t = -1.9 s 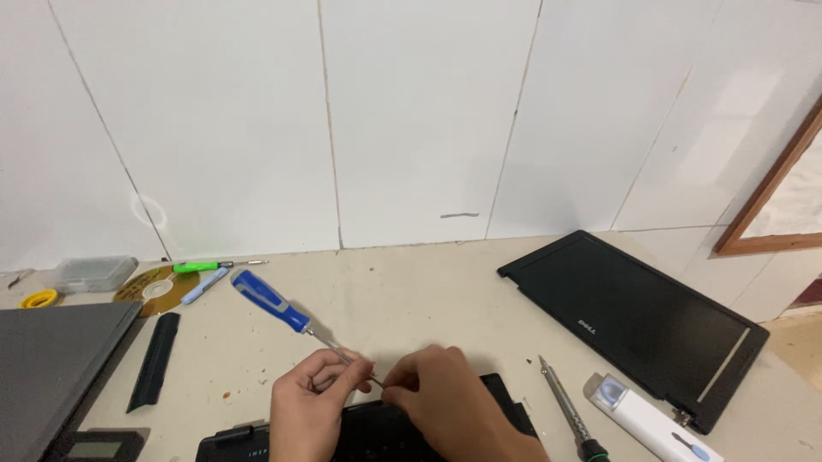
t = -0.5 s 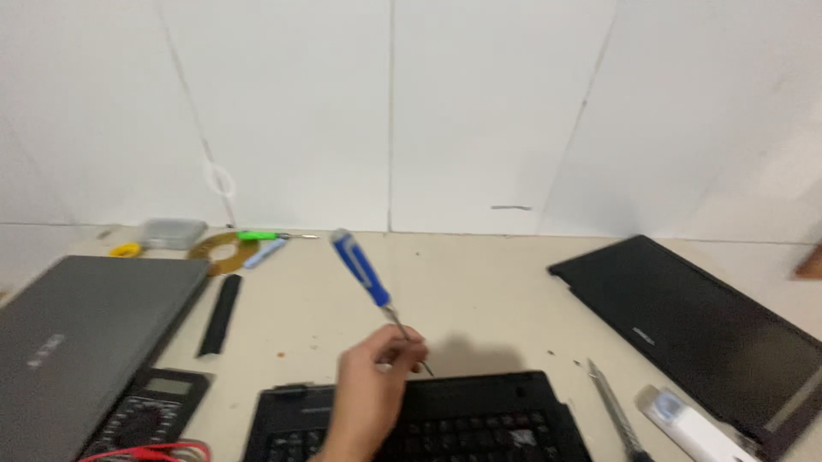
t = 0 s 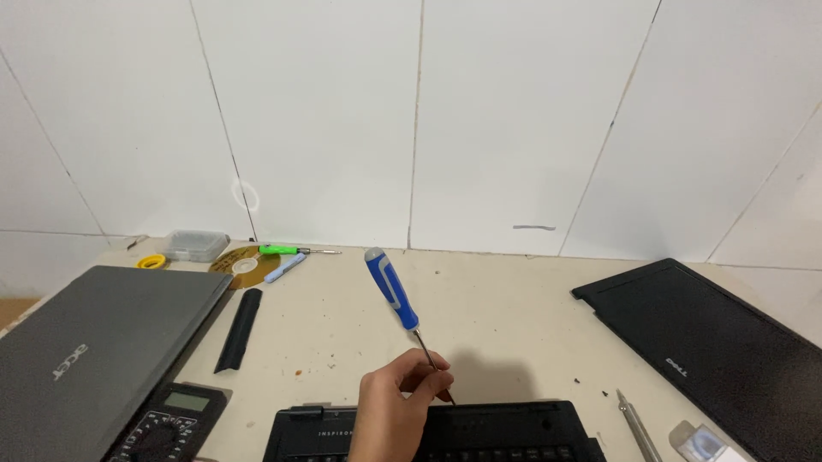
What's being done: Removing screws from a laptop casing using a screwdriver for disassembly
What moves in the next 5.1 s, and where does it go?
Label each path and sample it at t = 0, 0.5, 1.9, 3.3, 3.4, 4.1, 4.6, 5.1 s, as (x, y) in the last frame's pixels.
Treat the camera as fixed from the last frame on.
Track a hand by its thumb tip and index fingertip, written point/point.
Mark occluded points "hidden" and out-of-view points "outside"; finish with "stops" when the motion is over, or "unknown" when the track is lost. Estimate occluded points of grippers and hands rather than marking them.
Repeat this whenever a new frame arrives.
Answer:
blue and grey screwdriver: (410, 322) (425, 327) (494, 413) (374, 343) (374, 341) (358, 360) (390, 349) (358, 354)
left hand: (446, 375)/(447, 378) (446, 385)/(454, 383) outside outside/(375, 454) outside/(380, 453) outside/(380, 450) outside/(380, 450) outside/(384, 449)

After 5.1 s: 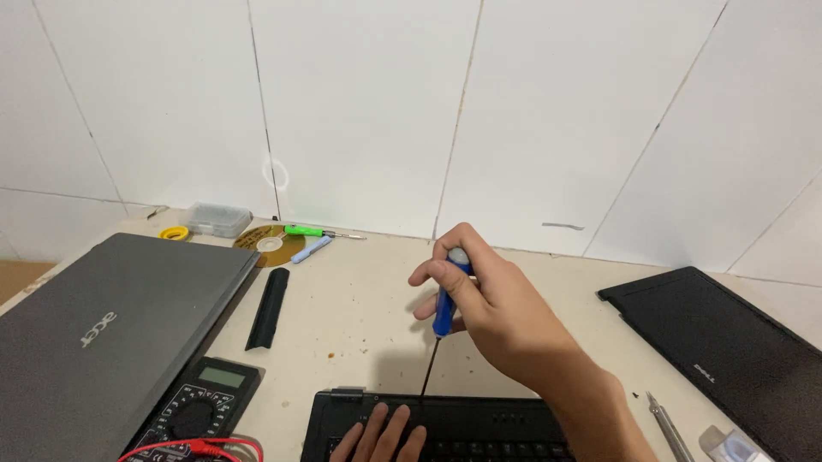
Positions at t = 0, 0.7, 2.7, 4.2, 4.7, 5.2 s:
blue and grey screwdriver: (442, 326) (451, 327) (441, 331) (442, 324) (465, 318) (440, 327)
right hand: (435, 258)/(437, 278) (461, 251)/(454, 262) (442, 255)/(431, 271) (443, 253)/(426, 253) (464, 246)/(450, 252) (432, 254)/(419, 268)

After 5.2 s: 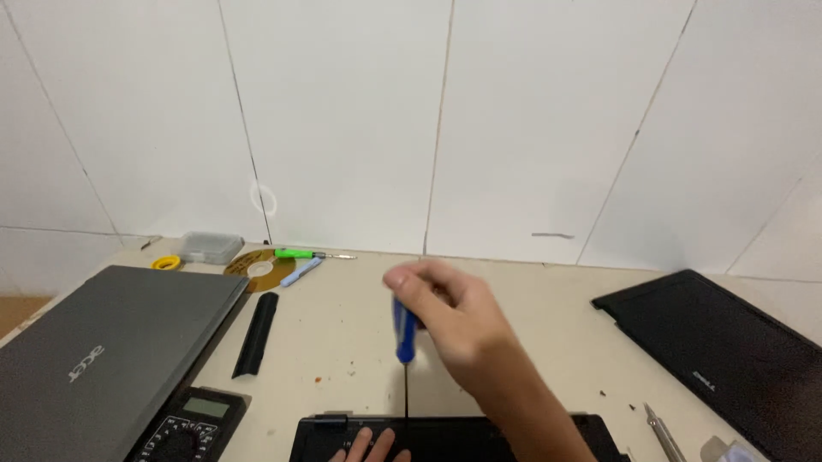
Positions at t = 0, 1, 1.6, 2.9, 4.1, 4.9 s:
blue and grey screwdriver: (406, 349) (410, 357) (429, 338) (426, 427) outside outside
left hand: outside/(407, 452) outside/(410, 451) outside/(412, 452) (303, 426)/(308, 444) outside unknown
right hand: (394, 275)/(385, 290) (399, 288)/(389, 273) (433, 274)/(419, 292) (404, 347)/(433, 385) (571, 395)/(586, 401) (482, 406)/(530, 437)

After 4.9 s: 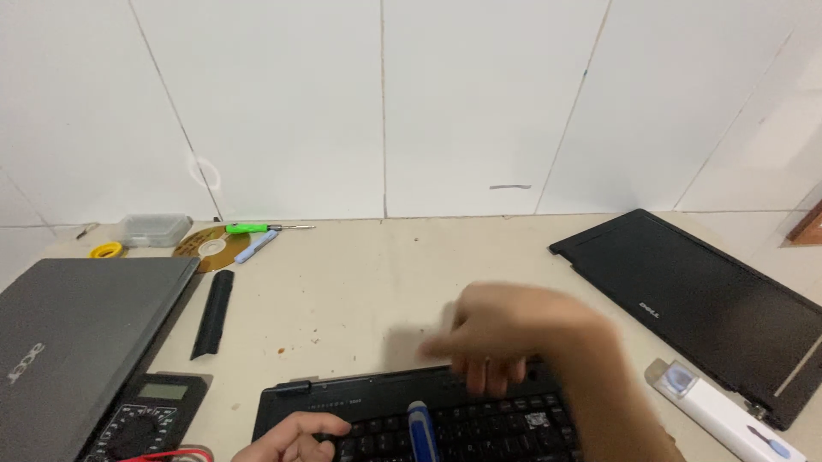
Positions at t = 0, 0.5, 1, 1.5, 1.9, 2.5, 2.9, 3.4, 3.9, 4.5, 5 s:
blue and grey screwdriver: (421, 434) (396, 432) (349, 287) (338, 301) (339, 301) (308, 327) (292, 341) (307, 326) (311, 323) (310, 321) (304, 319)
right hand: (423, 354)/(470, 377) (367, 403)/(386, 413) (357, 229)/(353, 247) (333, 247)/(336, 268) (333, 249)/(334, 269) (295, 300)/(290, 306) (276, 330)/(269, 328) (292, 300)/(290, 307) (297, 293)/(297, 298) (295, 285)/(297, 297) (265, 275)/(279, 297)

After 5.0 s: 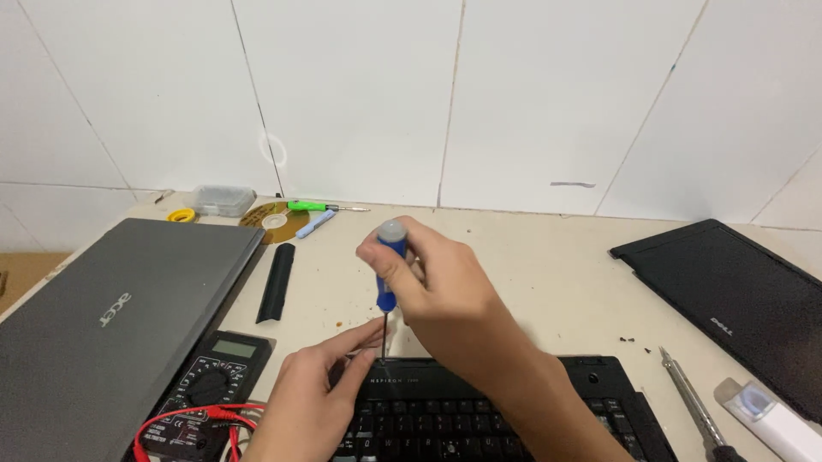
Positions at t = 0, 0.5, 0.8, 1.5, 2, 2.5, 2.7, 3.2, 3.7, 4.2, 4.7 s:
blue and grey screwdriver: (387, 295) (353, 270) (382, 307) (383, 302) (390, 300) (392, 298) (391, 295) (392, 292) (388, 293) (398, 293) (398, 296)
left hand: (374, 351)/(385, 322) (364, 342)/(365, 359) (386, 342)/(388, 335) (384, 341)/(397, 339) (386, 342)/(397, 335) (388, 341)/(388, 333) (395, 343)/(393, 339) (395, 341)/(394, 343) (396, 341)/(397, 342) (390, 339)/(400, 328) (393, 344)/(398, 338)
right hand: (369, 247)/(377, 270) (346, 266)/(347, 278) (352, 245)/(370, 290) (374, 220)/(362, 273) (392, 215)/(381, 271) (387, 217)/(380, 247) (406, 221)/(367, 247) (396, 218)/(373, 226) (396, 210)/(368, 234) (403, 216)/(364, 213) (382, 234)/(394, 253)

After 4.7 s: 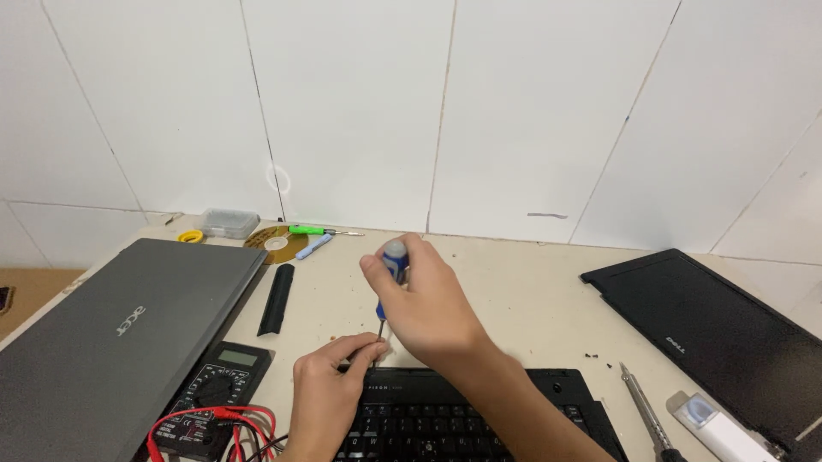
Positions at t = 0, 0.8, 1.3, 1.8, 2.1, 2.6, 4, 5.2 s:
blue and grey screwdriver: (384, 307) (448, 360) (430, 377) (440, 378) (431, 377) (416, 341) (386, 295) (438, 276)
left hand: (380, 349)/(384, 345) (310, 325)/(337, 337) (297, 329)/(328, 336) (293, 329)/(322, 335) (290, 328)/(319, 333) (291, 326)/(322, 334) (338, 357)/(369, 357) (342, 357)/(371, 361)
right hand: (371, 255)/(381, 270) (387, 351)/(397, 347) (385, 369)/(382, 370) (371, 376)/(391, 359) (369, 376)/(386, 365) (374, 377)/(386, 360) (392, 219)/(391, 261) (450, 196)/(446, 242)

